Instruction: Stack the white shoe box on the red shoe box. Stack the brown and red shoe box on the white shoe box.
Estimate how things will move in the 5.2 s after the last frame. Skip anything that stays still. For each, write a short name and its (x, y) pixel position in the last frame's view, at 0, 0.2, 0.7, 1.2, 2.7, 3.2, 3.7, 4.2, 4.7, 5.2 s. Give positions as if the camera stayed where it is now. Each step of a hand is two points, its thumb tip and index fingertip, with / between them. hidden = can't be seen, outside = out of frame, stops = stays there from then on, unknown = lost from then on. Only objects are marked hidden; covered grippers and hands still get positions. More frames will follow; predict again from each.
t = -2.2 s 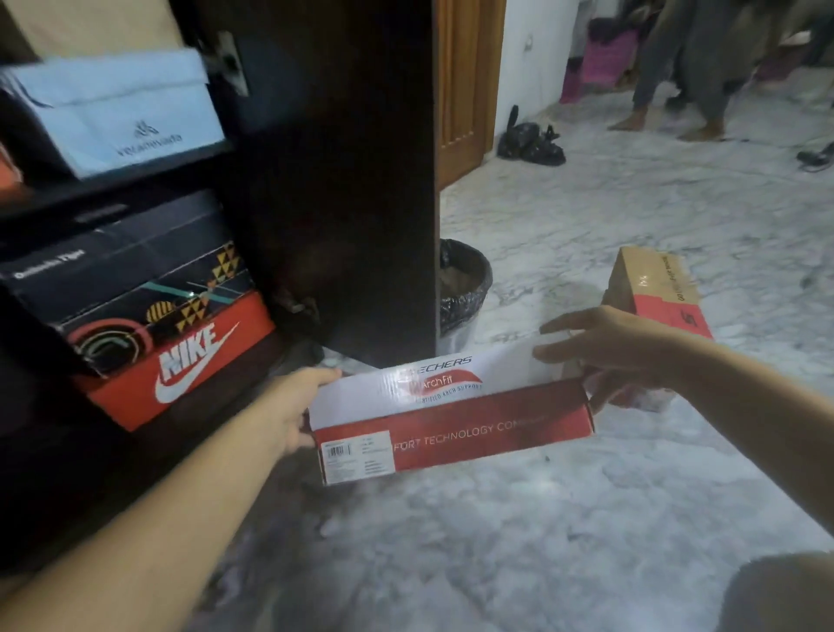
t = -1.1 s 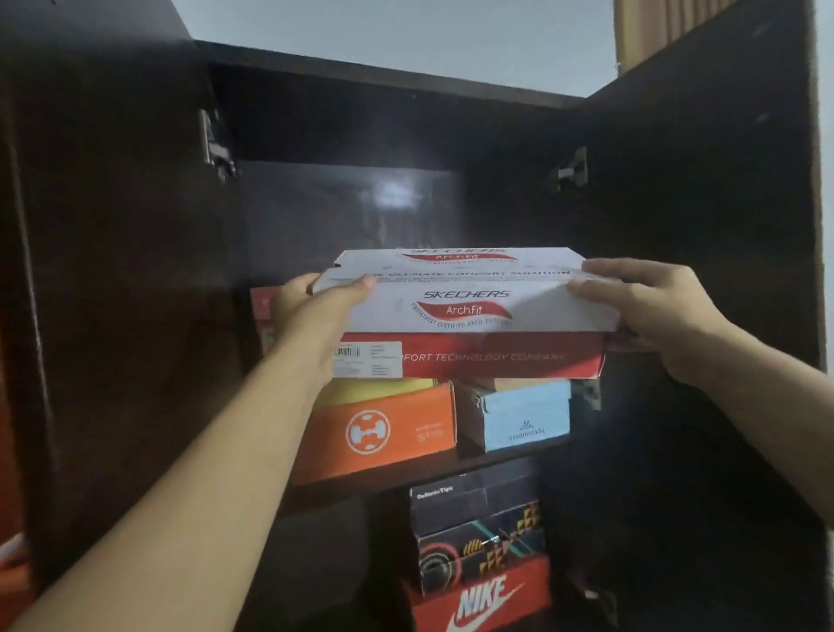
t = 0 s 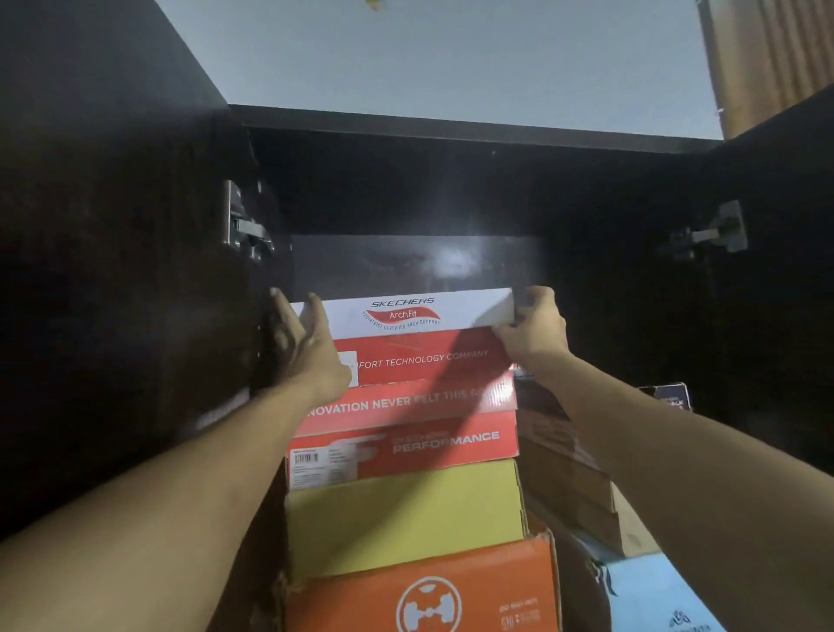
left hand: (326, 370)/(310, 292) (334, 394)/(315, 309) (388, 401)/(363, 330) outside unknown
right hand: (499, 327)/(522, 294) (490, 349)/(508, 317) (558, 369)/(560, 333) outside unknown

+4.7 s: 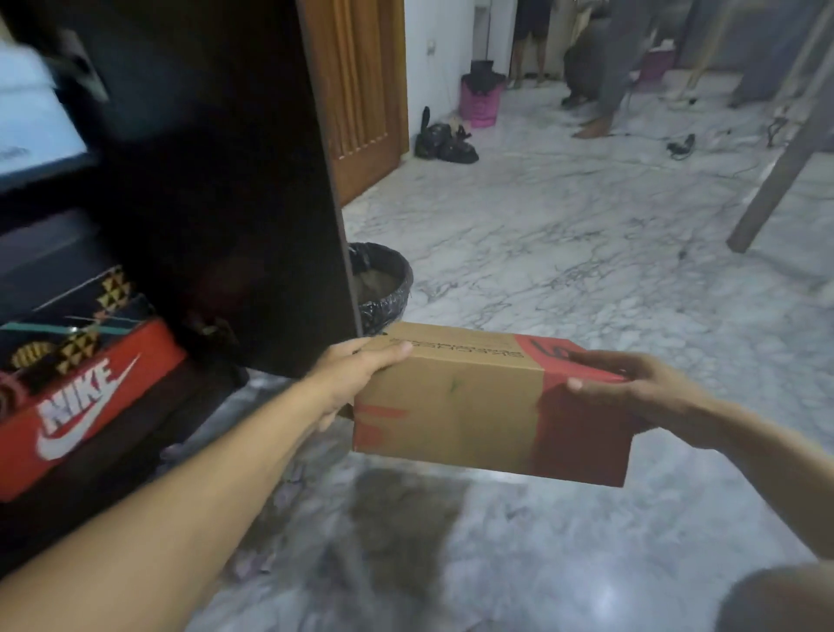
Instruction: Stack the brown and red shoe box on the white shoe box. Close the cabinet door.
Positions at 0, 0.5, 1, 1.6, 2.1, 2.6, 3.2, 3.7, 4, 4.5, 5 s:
brown and red shoe box: (493, 404) (199, 339) hidden hidden hidden hidden hidden hidden hidden hidden hidden
dark wooden cabinet door: (222, 195) (222, 195) (222, 195) (222, 195) (222, 195) (222, 195) (222, 195) (222, 195) (222, 195) (222, 195) (192, 60)
left hand: (417, 344)/(404, 349) outside/(12, 237) unknown
right hand: (570, 389)/(560, 356) (384, 360)/(340, 225) unknown

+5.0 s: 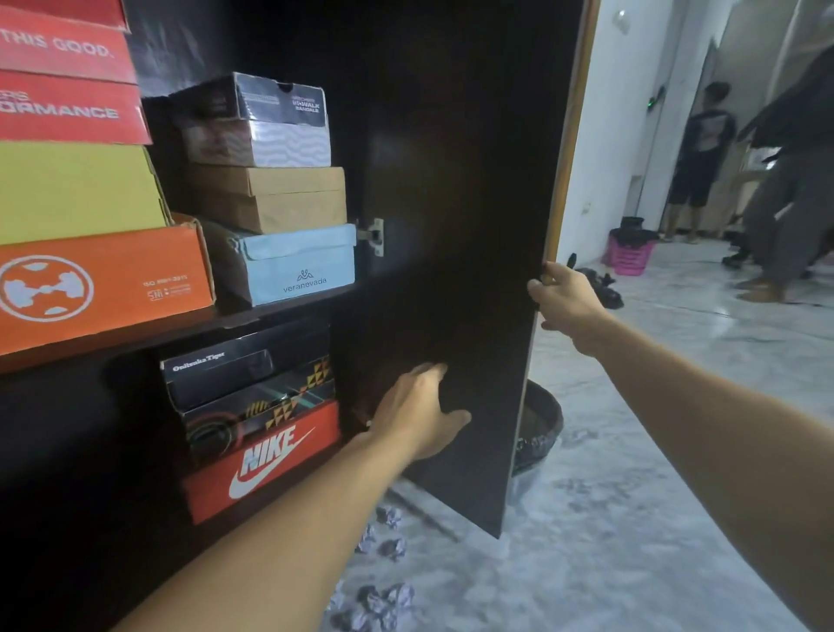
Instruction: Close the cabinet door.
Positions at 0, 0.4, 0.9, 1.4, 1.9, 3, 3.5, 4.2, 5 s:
dark wooden cabinet door: (456, 248) (426, 262) (308, 253) (273, 264) (270, 259) (56, 87) stops
left hand: (468, 408)/(440, 357) (469, 373)/(410, 316) (303, 366)/(295, 375) (232, 368)/(242, 397) (213, 357)/(223, 371) outside unknown
right hand: (531, 281)/(539, 264) (484, 259)/(470, 302) (286, 265)/(317, 224) (229, 286)/(275, 215) (219, 294)/(253, 226) outside unknown

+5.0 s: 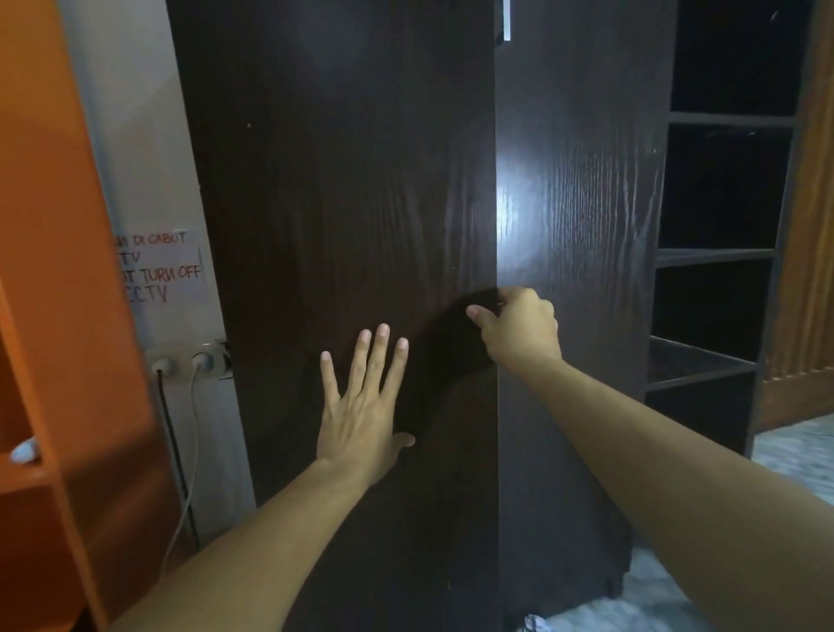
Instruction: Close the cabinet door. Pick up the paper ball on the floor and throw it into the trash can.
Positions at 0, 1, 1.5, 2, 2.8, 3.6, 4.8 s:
dark wooden cabinet door: (358, 274) (343, 346) (415, 542) stops
left hand: (414, 431)/(394, 335) (447, 482)/(439, 402) outside/(526, 590) outside outside outside outside
right hand: (474, 302)/(487, 307) (500, 444)/(493, 404) outside/(614, 594) outside outside outside outside

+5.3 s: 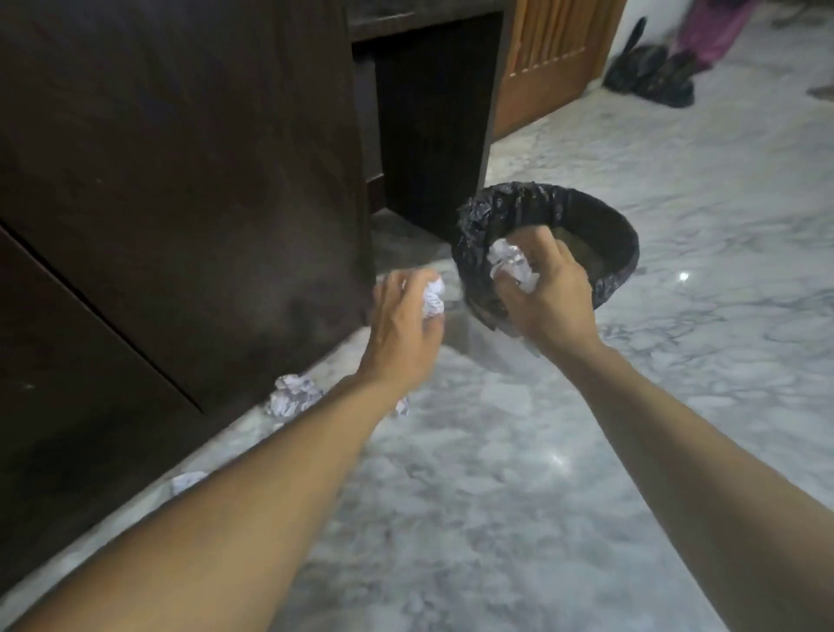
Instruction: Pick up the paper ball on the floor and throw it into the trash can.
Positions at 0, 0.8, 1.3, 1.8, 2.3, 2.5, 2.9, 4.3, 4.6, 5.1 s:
trash can with black liner: (554, 261) (554, 261) (520, 303) (505, 354) (517, 345) stops
bunch of crumpled paper balls: (512, 263) (561, 268) hidden hidden hidden hidden hidden hidden hidden hidden
bunch of crumpled paper balls: (186, 482) (186, 482) (186, 482) (186, 482) (186, 482) (186, 482) (186, 482) (220, 483) (221, 484) (204, 494)
bunch of crumpled paper balls: (375, 391) (375, 391) (375, 391) (375, 391) (375, 391) (375, 391) (375, 391) (346, 437) (349, 439) (329, 439)
left hand: (430, 318)/(435, 285) (514, 281)/(518, 282) (466, 329)/(477, 315) (347, 408)/(370, 335) (146, 498)/(131, 430) (187, 500)/(163, 444) (261, 490)/(214, 440) (259, 490)/(247, 458) (234, 506)/(246, 479) (227, 528)/(227, 492)
right hand: (501, 272)/(510, 245) (578, 268)/(568, 237) (551, 348)/(528, 325) (437, 398)/(425, 362) (310, 456)/(323, 405) (340, 443)/(352, 396) (366, 420)/(385, 371) (333, 478)/(339, 426) (362, 460)/(338, 437) (301, 465)/(317, 423)

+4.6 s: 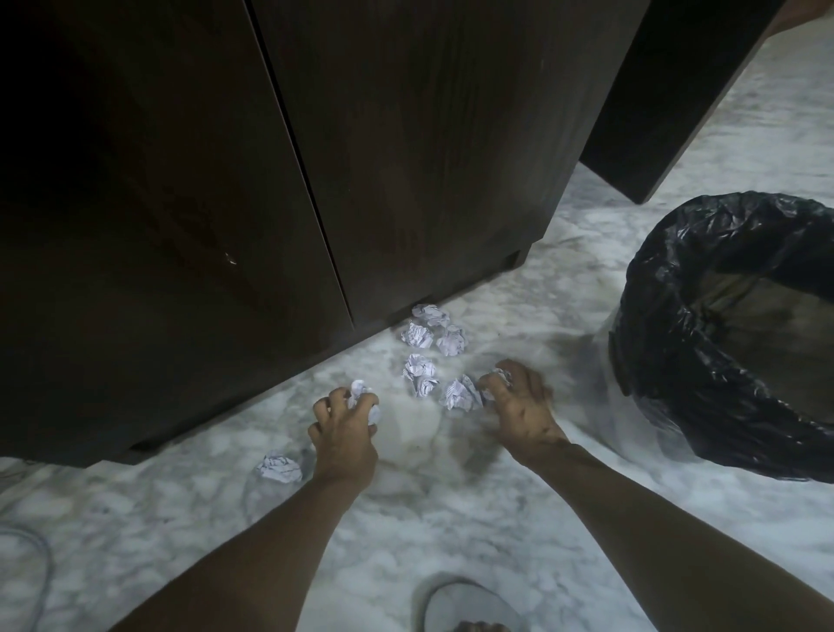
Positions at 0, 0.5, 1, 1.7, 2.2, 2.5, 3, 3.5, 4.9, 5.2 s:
bunch of crumpled paper balls: (361, 403) (345, 407) (298, 435) (320, 421) (352, 410) (355, 407) (420, 287) outside hidden hidden
bunch of crumpled paper balls: (482, 388) (459, 386) (446, 394) (443, 389) (455, 392) (463, 391) (761, 359) outside hidden hidden
left hand: (364, 425)/(377, 401) (355, 444)/(359, 410) (338, 440)/(291, 409) (324, 442)/(303, 402) (393, 413)/(356, 370) (373, 423)/(368, 411) (446, 314)/(438, 290) outside (433, 404)/(428, 324) (439, 394)/(435, 338)
right hand: (498, 415)/(477, 384) (436, 403)/(454, 364) (427, 417)/(449, 364) (457, 406)/(444, 374) (465, 409)/(456, 375) (465, 410)/(458, 374) (541, 327)/(547, 265) outside (469, 352)/(448, 297) (463, 351)/(423, 301)

